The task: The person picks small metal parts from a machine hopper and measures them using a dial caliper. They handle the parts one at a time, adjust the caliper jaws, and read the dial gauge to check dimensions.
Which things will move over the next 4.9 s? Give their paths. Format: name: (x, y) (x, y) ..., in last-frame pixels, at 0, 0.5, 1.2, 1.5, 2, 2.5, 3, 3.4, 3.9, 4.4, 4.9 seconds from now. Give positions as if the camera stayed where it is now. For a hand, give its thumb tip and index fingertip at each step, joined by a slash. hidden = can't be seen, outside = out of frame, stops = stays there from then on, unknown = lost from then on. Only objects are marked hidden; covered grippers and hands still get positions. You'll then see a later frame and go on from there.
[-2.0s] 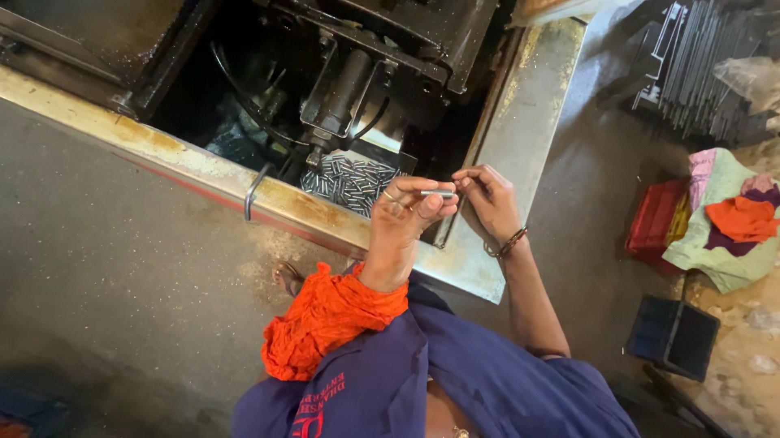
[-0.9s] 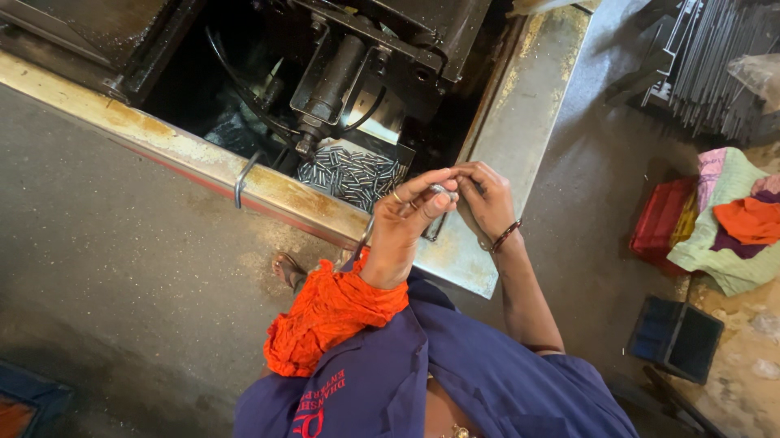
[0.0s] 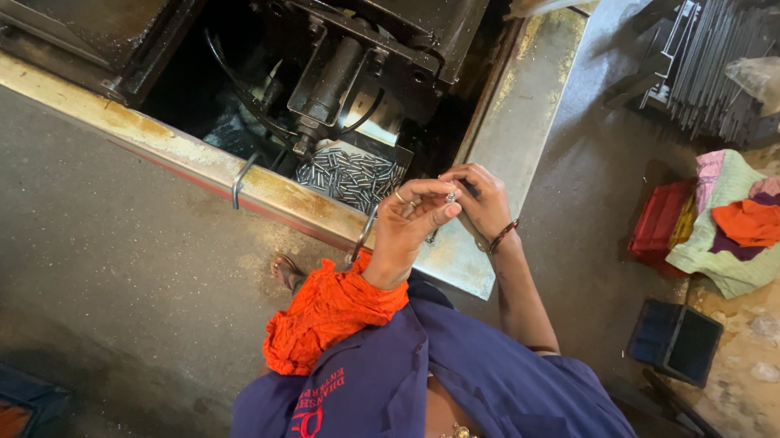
left hand: (455, 212)/(449, 190) (458, 216)/(448, 196) (457, 214)/(447, 197) (456, 212)/(447, 196) (449, 206)/(442, 193) (454, 204)/(448, 192) (454, 204)/(449, 188) (452, 202)/(451, 186) (449, 200)/(452, 183) (445, 196)/(454, 181) (443, 193)/(454, 176)

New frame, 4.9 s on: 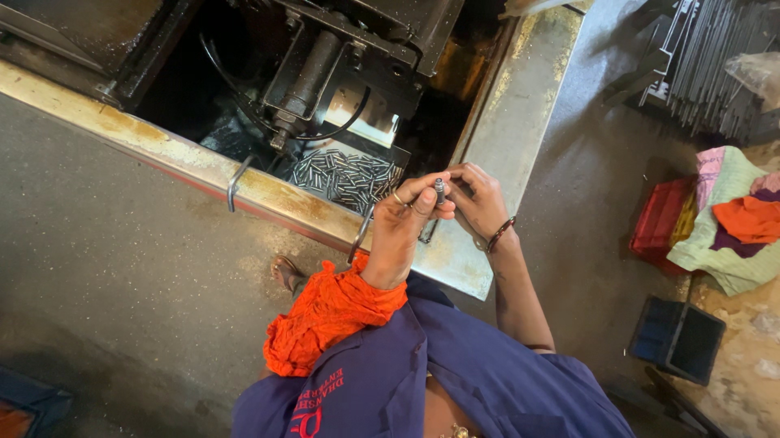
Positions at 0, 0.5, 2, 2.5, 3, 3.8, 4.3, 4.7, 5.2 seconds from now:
small steel pin: (439, 190) (437, 192) (404, 193) (407, 195) (410, 195) (412, 195) (378, 166) (332, 153) (333, 157)
left hand: (433, 193)/(444, 176) (427, 192)/(441, 176) (406, 203)/(405, 183) (405, 204)/(405, 185) (405, 204)/(403, 188) (407, 206)/(403, 195) (376, 176)/(375, 156) (335, 159)/(329, 144) (337, 162)/(336, 145)
right hand: (445, 186)/(447, 177) (447, 186)/(447, 177) (439, 191)/(438, 185) (439, 192)/(438, 185) (437, 191)/(435, 184) (439, 191)/(438, 185) (439, 193)/(438, 188) (436, 188)/(434, 182) (433, 187)/(431, 181)

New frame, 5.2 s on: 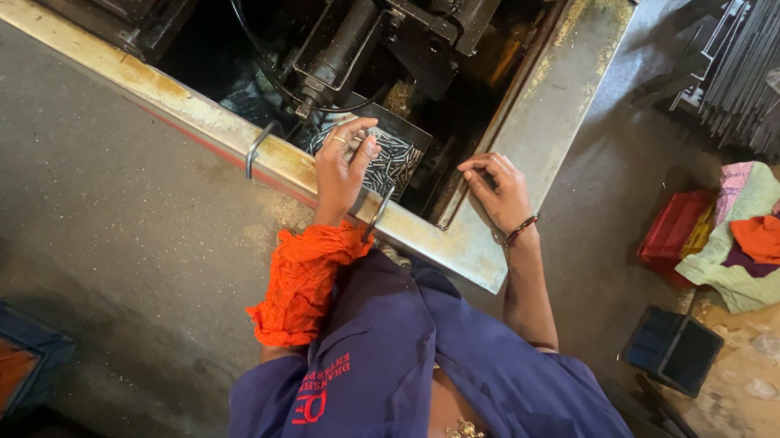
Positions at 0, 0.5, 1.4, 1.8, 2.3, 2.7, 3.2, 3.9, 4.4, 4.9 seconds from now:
small steel pin: (368, 133) (371, 133) (340, 118) (331, 114) (322, 111) (326, 113) (323, 113) (324, 109) (324, 114) hidden
small steel pin: hidden hidden hidden hidden hidden hidden hidden (345, 105) (355, 105) (366, 104)
left hand: (372, 138)/(372, 121) (376, 141)/(373, 122) (344, 126)/(339, 108) (335, 121)/(330, 103) (329, 120)/(322, 101) (331, 121)/(325, 102) (329, 121)/(323, 102) (329, 118)/(322, 97) (342, 113)/(336, 95) (351, 108)/(348, 95)
right hand: (466, 174)/(465, 167) (466, 173)/(465, 166) (377, 123)/(379, 101) (362, 85)/(356, 67) (343, 81)/(345, 73) (334, 86)/(342, 84) (323, 76)/(323, 72) (343, 100)/(340, 89) (363, 110)/(368, 99) (374, 114)/(378, 105)

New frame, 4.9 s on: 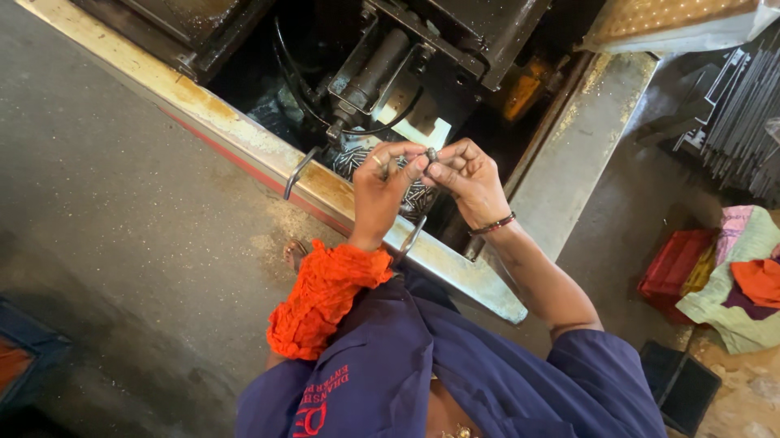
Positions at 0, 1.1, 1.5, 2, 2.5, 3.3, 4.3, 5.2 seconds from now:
small steel pin: (431, 156) (459, 153) (468, 150) (470, 147) (471, 144) (465, 155) hidden (311, 177)
left hand: (423, 162)/(420, 149) (432, 161)/(435, 148) (431, 163)/(430, 151) (432, 163)/(429, 152) (430, 164)/(422, 161) (435, 178)/(435, 162) (411, 181)/(420, 215) (309, 189)/(314, 166)
right hand: (438, 166)/(442, 158) (471, 159)/(456, 143) (481, 154)/(462, 137) (482, 153)/(466, 135) (484, 150)/(466, 130) (475, 162)/(467, 138) (508, 156)/(512, 196) (302, 191)/(286, 151)

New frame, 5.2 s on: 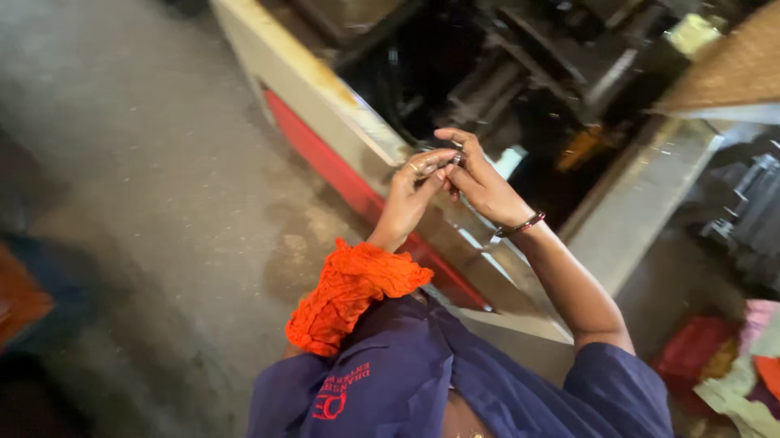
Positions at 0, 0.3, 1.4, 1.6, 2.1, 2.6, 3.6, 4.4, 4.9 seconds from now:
small steel pin: (457, 159) (249, 142) outside outside outside outside outside outside outside
left hand: (445, 171)/(454, 153) (242, 151)/(250, 139) outside outside outside outside outside outside outside
right hand: (447, 170)/(440, 135) (240, 154)/(221, 97) outside outside outside outside outside outside outside

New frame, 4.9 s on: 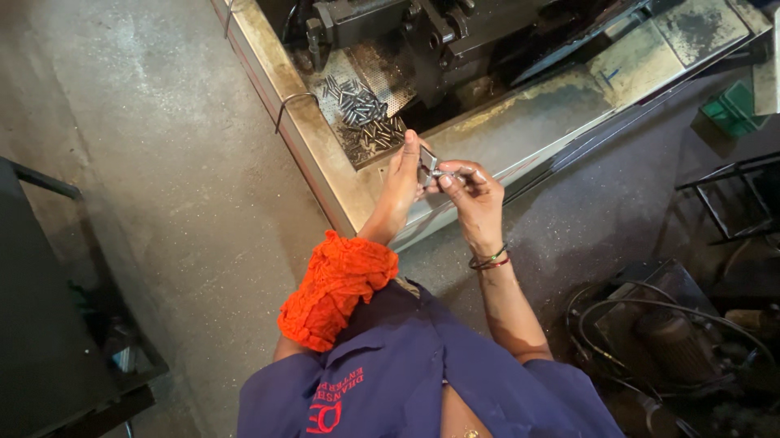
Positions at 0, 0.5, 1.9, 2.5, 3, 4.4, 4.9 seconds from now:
small steel pin: (436, 174) (438, 174) (464, 153) (441, 173) (434, 175) (450, 188) (452, 194)
light slotted metal gauge plate: (427, 164) (434, 170) (446, 162) stops
dark slotted metal gauge plate: hidden hidden (389, 171) (414, 169) (423, 170) (438, 179) (457, 187)
left hand: (406, 134)/(432, 157) (411, 139)/(431, 154) (385, 163)/(377, 158) (404, 148)/(418, 168) (406, 146)/(423, 168) (418, 156)/(438, 167) (440, 170)/(443, 170)
right hand: (444, 179)/(444, 164) (443, 177)/(445, 163) (466, 163)/(471, 143) (449, 176)/(448, 166) (436, 182)/(433, 167) (448, 194)/(452, 181) (453, 195)/(460, 190)

